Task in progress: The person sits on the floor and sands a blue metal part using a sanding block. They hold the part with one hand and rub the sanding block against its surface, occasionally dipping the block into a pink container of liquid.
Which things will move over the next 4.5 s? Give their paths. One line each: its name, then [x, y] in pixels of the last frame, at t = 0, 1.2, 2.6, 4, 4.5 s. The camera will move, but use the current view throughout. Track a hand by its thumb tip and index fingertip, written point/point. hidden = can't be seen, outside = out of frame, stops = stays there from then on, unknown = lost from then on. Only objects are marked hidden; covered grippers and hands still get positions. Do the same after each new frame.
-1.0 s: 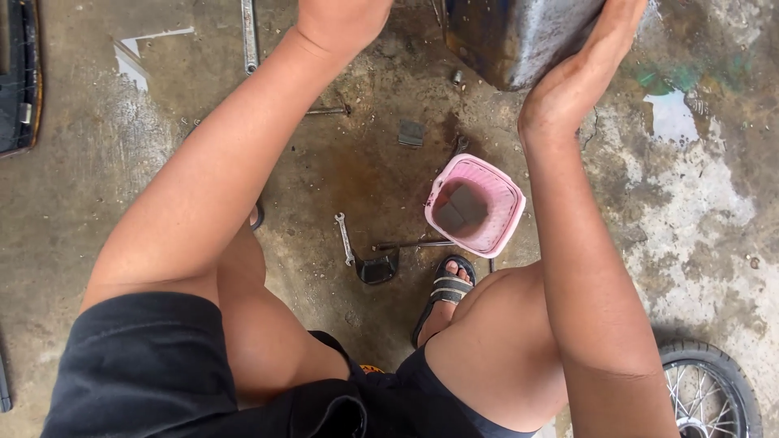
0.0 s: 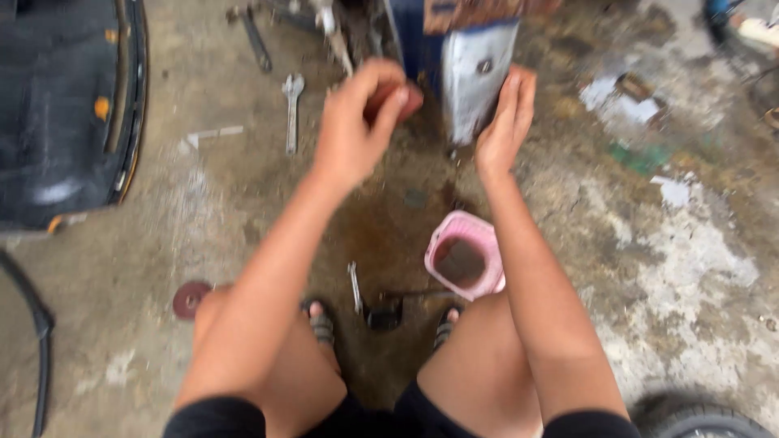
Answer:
folded reddish-brown sandpaper: [397, 101] [442, 137] [423, 121] stops
left hand: [400, 96]/[404, 95] [441, 123]/[428, 134] [431, 110]/[421, 117] [421, 114]/[412, 129] [420, 108]/[408, 127]
right hand: [516, 82]/[500, 82] [527, 64]/[518, 49] [521, 82]/[504, 55] [518, 81]/[501, 69] [517, 86]/[500, 70]

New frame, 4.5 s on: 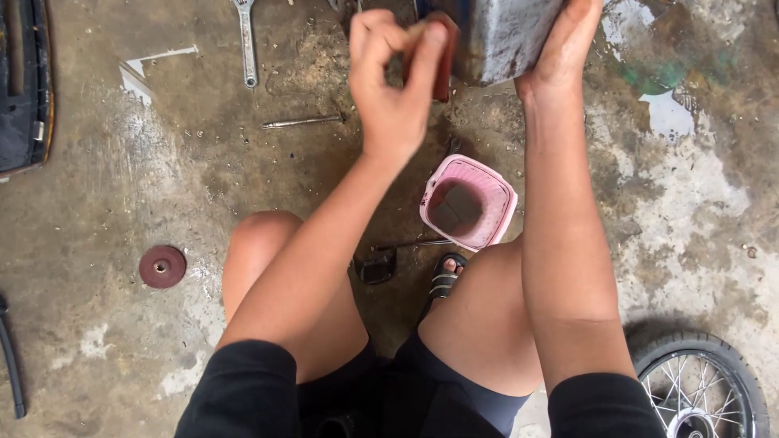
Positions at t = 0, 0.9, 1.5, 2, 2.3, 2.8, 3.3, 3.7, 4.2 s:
folded reddish-brown sandpaper: [441, 57] [455, 90] [457, 91] [464, 100] [471, 99] [463, 110] [463, 93] [438, 59] [442, 48]
left hand: [442, 41]/[423, 71] [455, 57]/[439, 84] [448, 64]/[427, 93] [465, 64]/[435, 97] [466, 66]/[442, 92] [459, 71]/[435, 103] [463, 60]/[437, 99] [446, 46]/[431, 74] [437, 24]/[420, 60]
right hand: [585, 3]/outside outside [588, 2]/outside outside outside outside outside outside outside

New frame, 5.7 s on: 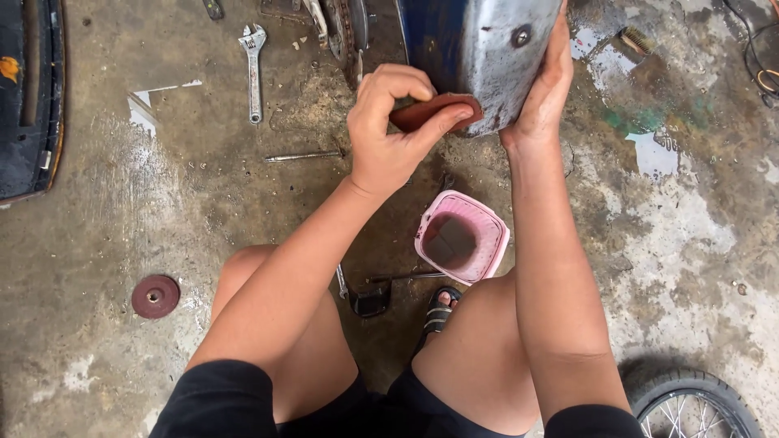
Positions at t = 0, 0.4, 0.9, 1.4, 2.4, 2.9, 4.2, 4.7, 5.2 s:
folded reddish-brown sandpaper: [436, 111] [461, 106] [441, 107] [421, 99] [439, 115] [448, 115] [475, 143] [482, 146] [446, 115]
left hand: [465, 109]/[426, 96] [470, 110]/[446, 113] [454, 136]/[458, 104] [402, 115]/[431, 102] [432, 124]/[428, 119] [442, 122]/[441, 117] [457, 137]/[456, 135] [464, 139]/[453, 138] [437, 116]/[426, 121]
right hand: [565, 54]/outside [566, 74]/[535, 1] [566, 41]/[538, 1] [568, 54]/outside [563, 37]/[540, 2] [566, 66]/[531, 17] [553, 64]/[530, 10] [557, 42]/[531, 11] [550, 33]/[523, 16]

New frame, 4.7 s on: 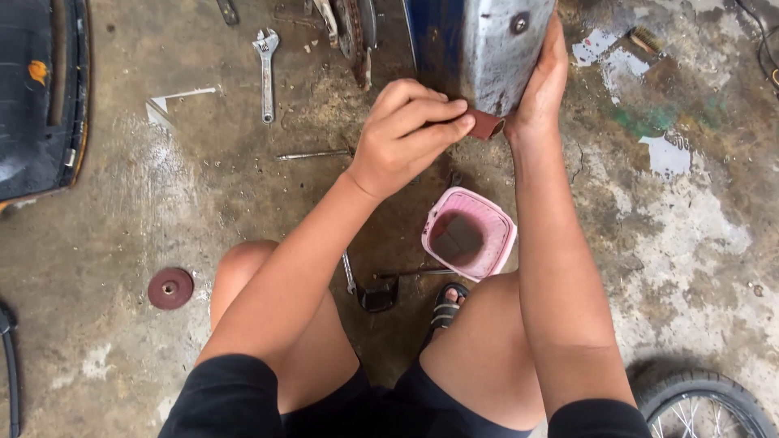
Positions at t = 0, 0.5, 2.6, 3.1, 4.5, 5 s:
folded reddish-brown sandpaper: [483, 124] [448, 94] [433, 91] [434, 74] [468, 107] [461, 106]
left hand: [466, 118]/[455, 117] [439, 95]/[429, 100] [431, 93]/[426, 88] [433, 84]/[424, 93] [444, 106]/[443, 91] [443, 101]/[448, 93]

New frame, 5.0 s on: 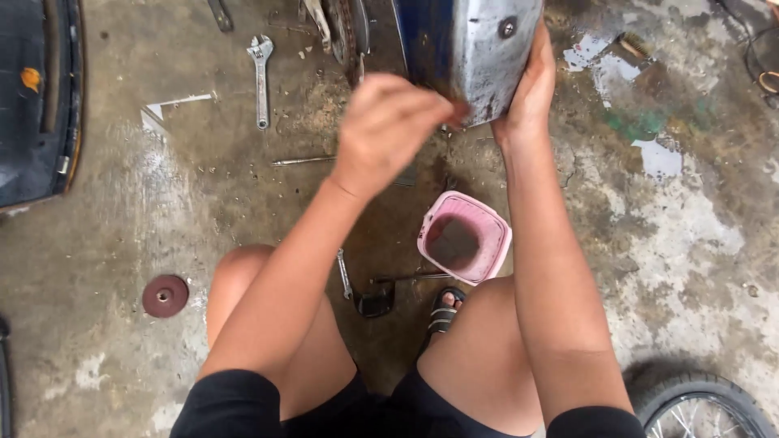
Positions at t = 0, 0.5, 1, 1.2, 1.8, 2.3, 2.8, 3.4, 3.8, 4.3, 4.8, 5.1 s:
folded reddish-brown sandpaper: [455, 112] [457, 107] [430, 84] [432, 86] [453, 117] [471, 135] [476, 136] [444, 89] [458, 115] [343, 50] [357, 95] [382, 123]
left hand: [438, 107]/[442, 100] [443, 107]/[445, 99] [435, 100]/[432, 93] [426, 97]/[424, 89] [435, 113]/[434, 108] [451, 118]/[445, 112] [457, 118]/[451, 115] [442, 97]/[439, 90] [442, 107]/[448, 102] [353, 49]/[344, 33] [393, 96]/[350, 57] [380, 94]/[389, 93]
right hand: [537, 23]/[517, 8] [545, 22]/[513, 9] [540, 23]/[507, 14] [536, 26]/[504, 18] [539, 27]/[508, 17] [537, 25]/[507, 16] [541, 33]/[515, 16] [537, 40]/[512, 21] [537, 40]/[512, 20] [544, 36]/[517, 7] [553, 49]/[537, 59] [399, 172]/[400, 164]

